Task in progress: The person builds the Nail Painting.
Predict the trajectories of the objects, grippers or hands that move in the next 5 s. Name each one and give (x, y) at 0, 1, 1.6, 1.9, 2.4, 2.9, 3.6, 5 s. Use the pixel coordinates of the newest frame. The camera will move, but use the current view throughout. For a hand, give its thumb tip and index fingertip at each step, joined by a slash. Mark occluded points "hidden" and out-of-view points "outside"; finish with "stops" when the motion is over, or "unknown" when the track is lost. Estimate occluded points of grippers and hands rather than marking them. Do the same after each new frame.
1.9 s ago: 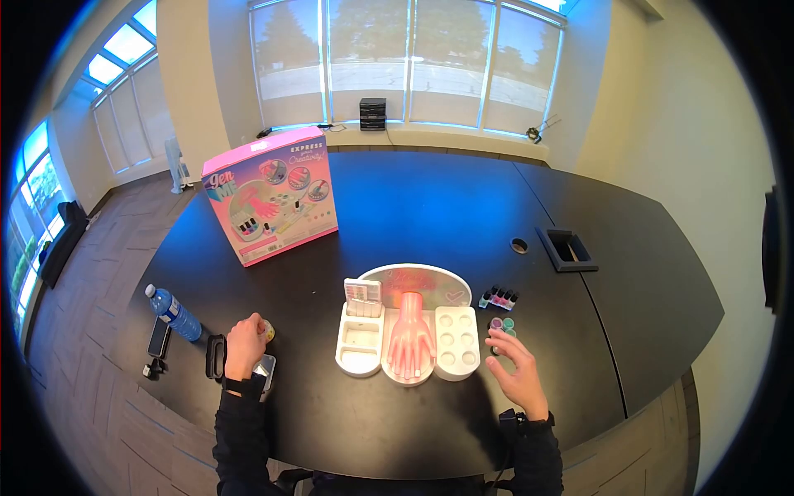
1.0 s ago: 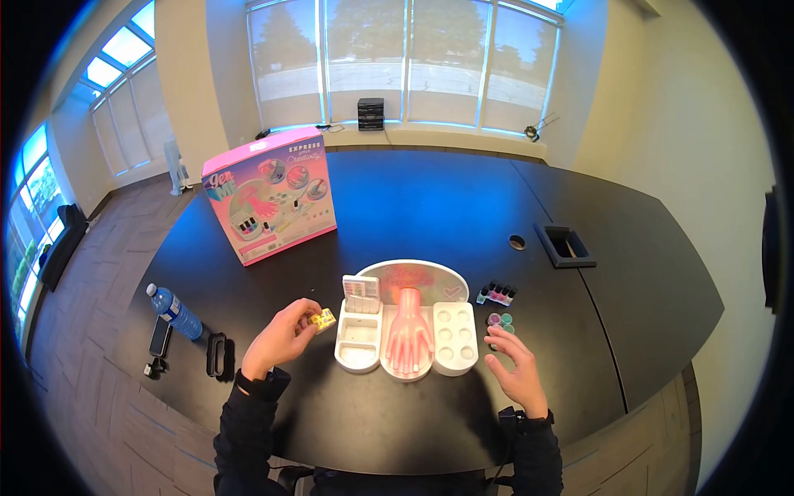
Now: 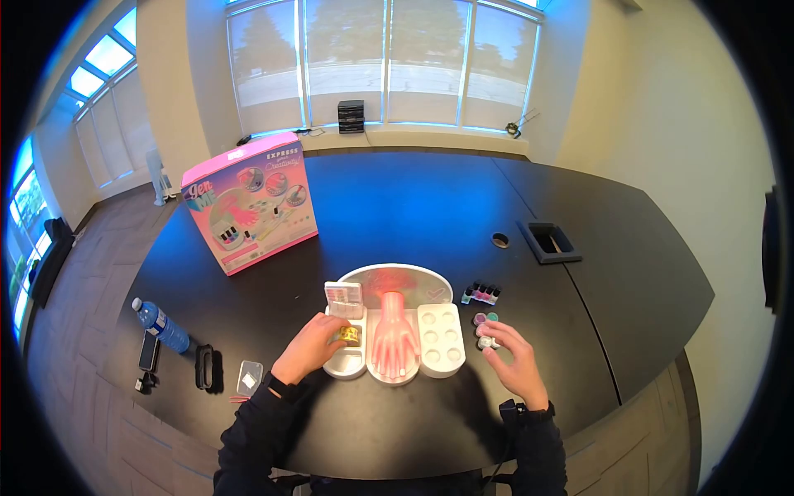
teal nail polish bottle: (466, 296) (466, 296) (468, 298) (470, 297) (448, 313) (390, 359) (342, 360) (341, 362)
left hand: (343, 342)/(348, 323) (342, 345)/(345, 327) (342, 345)/(341, 329) (345, 343)/(344, 329) (370, 352)/(371, 334) (385, 365)/(379, 346) (343, 366)/(346, 351) (343, 368)/(342, 350)
right hand: (484, 347)/(484, 329) (474, 289)/(472, 277) (471, 290)/(471, 283) (476, 288)/(477, 281) (454, 310)/(456, 302) (396, 355)/(392, 345) (408, 347)/(409, 338) (490, 278)/(492, 271)

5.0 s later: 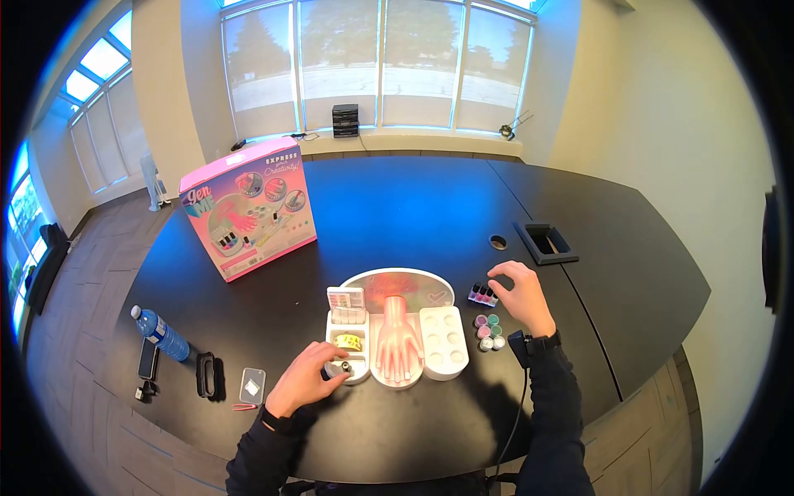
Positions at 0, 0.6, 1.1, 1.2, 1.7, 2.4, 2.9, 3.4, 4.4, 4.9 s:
purple nail polish bottle: (474, 294) (474, 294) (472, 292) (472, 291) (464, 289) (391, 345) (376, 348) (332, 348) (330, 359) (332, 358)
left hand: (347, 373)/(346, 354) (342, 356)/(340, 341) (340, 348)/(339, 338) (340, 348)/(339, 338) (355, 343)/(356, 332) (383, 355)/(378, 336) (375, 357)/(371, 335) (332, 352)/(332, 336) (331, 361)/(331, 347) (331, 361)/(331, 346)
right hand: (492, 280)/(493, 273) (475, 283)/(476, 275) (475, 283)/(475, 276) (475, 282)/(475, 274) (466, 282)/(468, 273) (393, 346)/(391, 333) (386, 354)/(384, 338) (436, 327)/(438, 316) (477, 291)/(480, 285) (482, 289)/(481, 280)

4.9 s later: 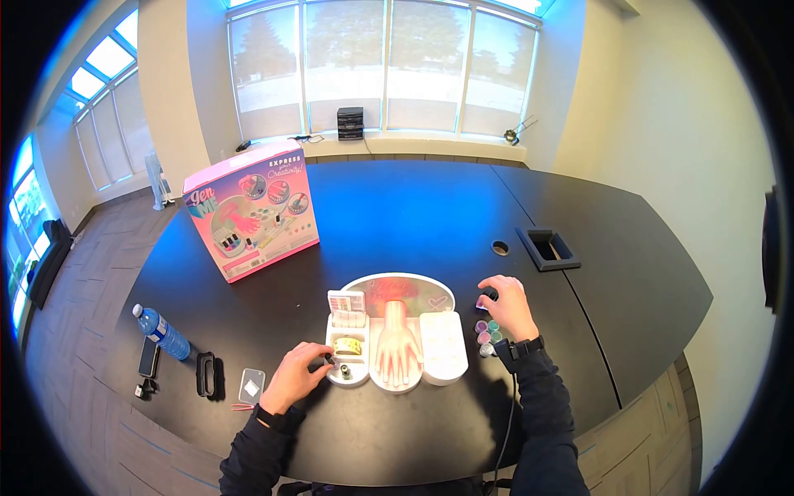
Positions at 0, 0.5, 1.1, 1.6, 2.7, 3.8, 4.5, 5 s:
magenta nail polish bottle: (483, 300) (482, 302) (481, 299) (469, 298) (405, 357) (344, 354) (341, 358) (342, 361)
left hand: (331, 364)/(331, 348) (329, 366)/(330, 349) (328, 363)/(326, 344) (351, 351)/(351, 333) (401, 364)/(399, 338) (340, 353)/(343, 338) (343, 361)/(343, 347) (338, 363)/(342, 349)
right hand: (482, 295)/(482, 286) (486, 292)/(485, 283) (484, 291)/(482, 285) (474, 293)/(473, 285) (407, 360)/(403, 348) (477, 299)/(479, 290) (493, 289)/(495, 281) (492, 301)/(491, 295)

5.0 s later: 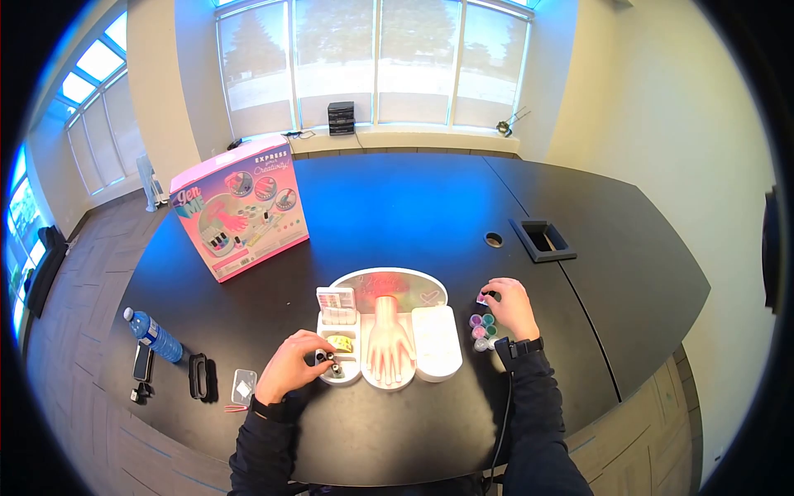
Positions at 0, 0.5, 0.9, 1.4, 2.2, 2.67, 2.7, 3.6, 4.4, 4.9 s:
pink nail polish bottle: (481, 298) (483, 298) (481, 292) (458, 303) (390, 356) (330, 352) (330, 353) (338, 356) (336, 356) hidden
white nail polish bottle: (489, 297) (489, 297) (489, 297) (489, 297) (489, 297) (489, 297) (489, 297) (488, 298) (490, 301) (473, 301)
left hand: (329, 361)/(332, 348) (326, 361)/(331, 341) (328, 356)/(330, 329) (372, 355)/(373, 330) (385, 365)/(384, 340) (350, 351)/(352, 335) (350, 351)/(351, 335) (344, 358)/(344, 348) (340, 358)/(339, 349) (349, 353)/(348, 338)
right hand: (486, 294)/(485, 288) (486, 293)/(484, 289) (484, 286)/(483, 281) (468, 298)/(461, 295) (405, 375)/(385, 363) (440, 330)/(432, 313) (445, 324)/(438, 306) (486, 297)/(485, 289) (496, 293)/(491, 285) (481, 293)/(475, 285)

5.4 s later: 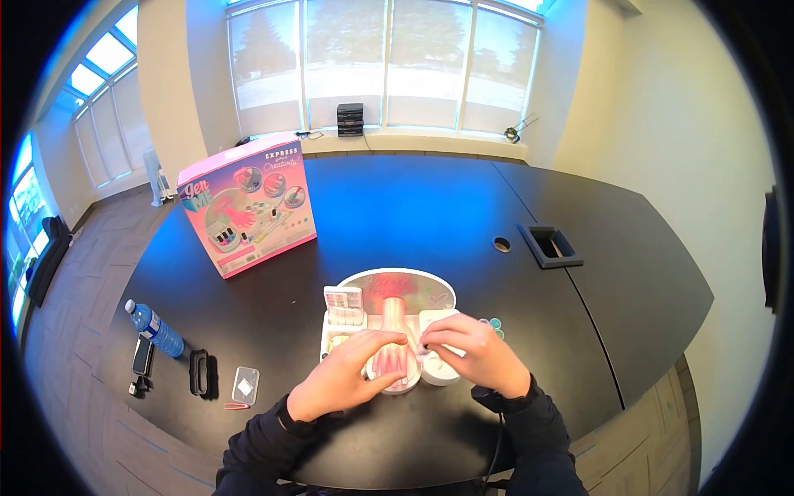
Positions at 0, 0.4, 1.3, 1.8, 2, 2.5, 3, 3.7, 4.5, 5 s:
white nail polish bottle: (423, 348) (398, 363) (358, 353) (355, 356) stops
purple glitter pot: (483, 323) (483, 323) (483, 323) (483, 323) (483, 323) (483, 323) (481, 321) (476, 310) (435, 318) (430, 321)
left hand: (401, 373)/(404, 335) (403, 376)/(405, 336) (359, 356)/(361, 345) (357, 359)/(359, 348) (356, 362)/(357, 351) (356, 365)/(358, 351) (371, 353)/(372, 334) (378, 354)/(381, 337) stops
right hand: (434, 344)/(425, 336) (408, 372)/(400, 362) (463, 317)/(460, 306) (474, 310)/(472, 298) (484, 306)/(482, 295) (490, 317)/(487, 312) (487, 321)/(481, 317) (476, 310)/(481, 308) (441, 320)/(441, 315) (434, 325)/(435, 318)

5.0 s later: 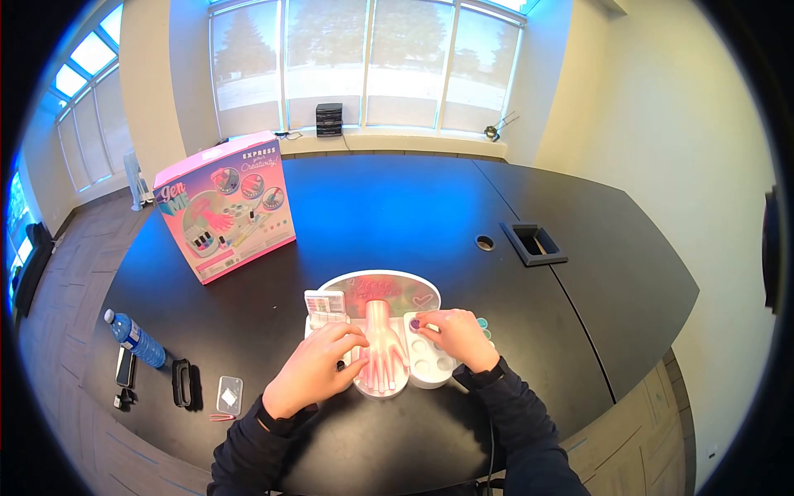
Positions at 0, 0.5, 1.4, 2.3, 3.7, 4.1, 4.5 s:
teal glitter pot: hidden hidden hidden (476, 315) (439, 323) stops
right hand: (420, 327)/(420, 319) (421, 326)/(421, 320) (480, 323)/(481, 316) (474, 318)/(476, 309) (440, 326)/(441, 320) (440, 328)/(440, 321) (457, 322)/(456, 315)

